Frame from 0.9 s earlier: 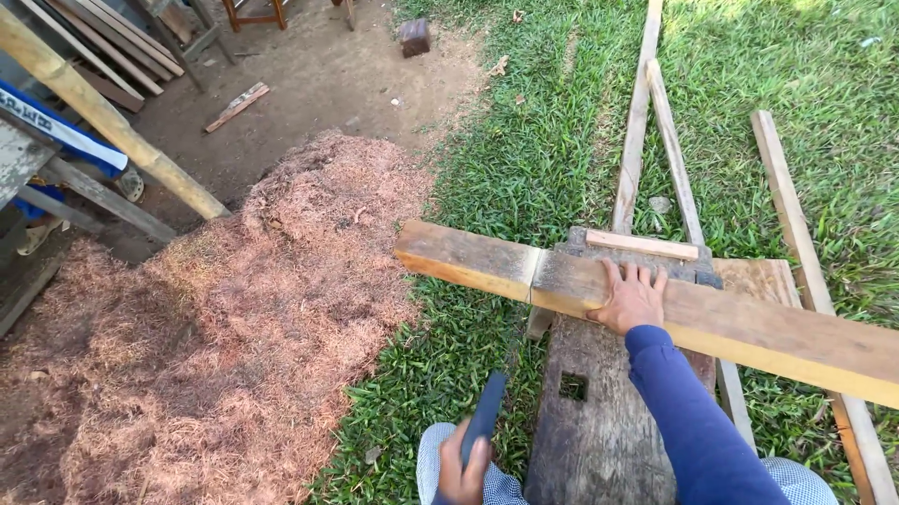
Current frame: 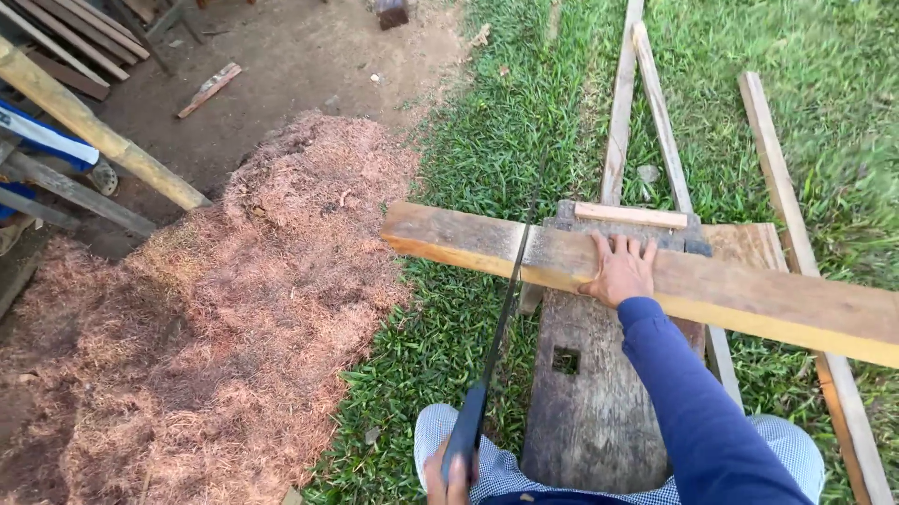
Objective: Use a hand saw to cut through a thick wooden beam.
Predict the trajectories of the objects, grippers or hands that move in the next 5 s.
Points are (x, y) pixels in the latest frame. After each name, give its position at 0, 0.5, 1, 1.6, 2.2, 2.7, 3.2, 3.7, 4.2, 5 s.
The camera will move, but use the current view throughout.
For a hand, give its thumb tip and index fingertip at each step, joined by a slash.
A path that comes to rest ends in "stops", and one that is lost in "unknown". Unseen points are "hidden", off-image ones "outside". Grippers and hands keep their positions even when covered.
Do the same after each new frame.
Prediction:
hand saw with dark blue handle: (500, 330) (535, 218) (507, 318) (504, 349) (508, 327) (531, 245) (499, 360) (541, 232) (526, 270) (535, 293)
left hand: (457, 448)/(463, 436) (506, 294)/(514, 320) (474, 391)/(485, 413) (465, 436)/(479, 445) (470, 440)/(484, 427) (491, 324)/(502, 346) (464, 475)/(480, 470) (512, 320)/(523, 342) (484, 347)/(502, 377) (486, 374)/(500, 401)

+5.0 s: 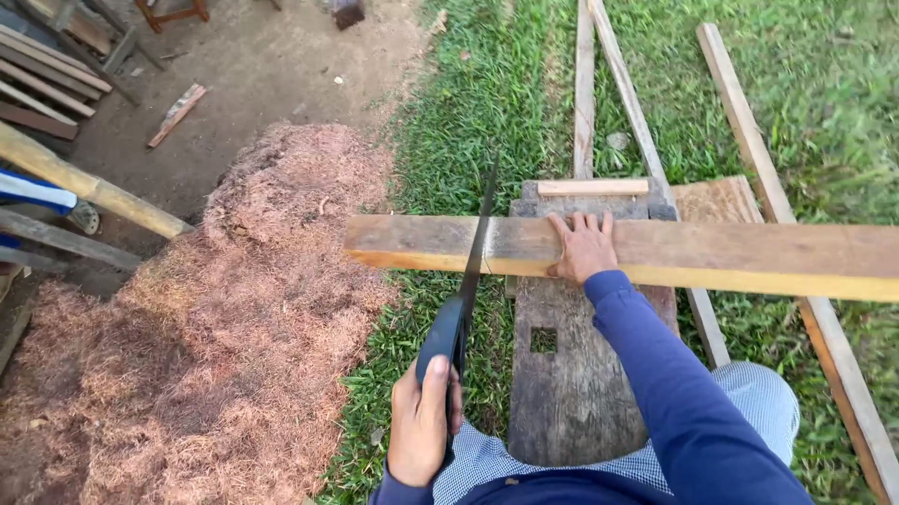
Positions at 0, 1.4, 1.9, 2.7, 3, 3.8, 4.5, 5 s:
hand saw with dark blue handle: (472, 278) (452, 306) (470, 249) (469, 272) (469, 278) (469, 298) (465, 325) (464, 343)
left hand: (430, 362)/(450, 386) (402, 394)/(430, 410) (434, 325)/(459, 345) (447, 371)/(462, 385) unknown

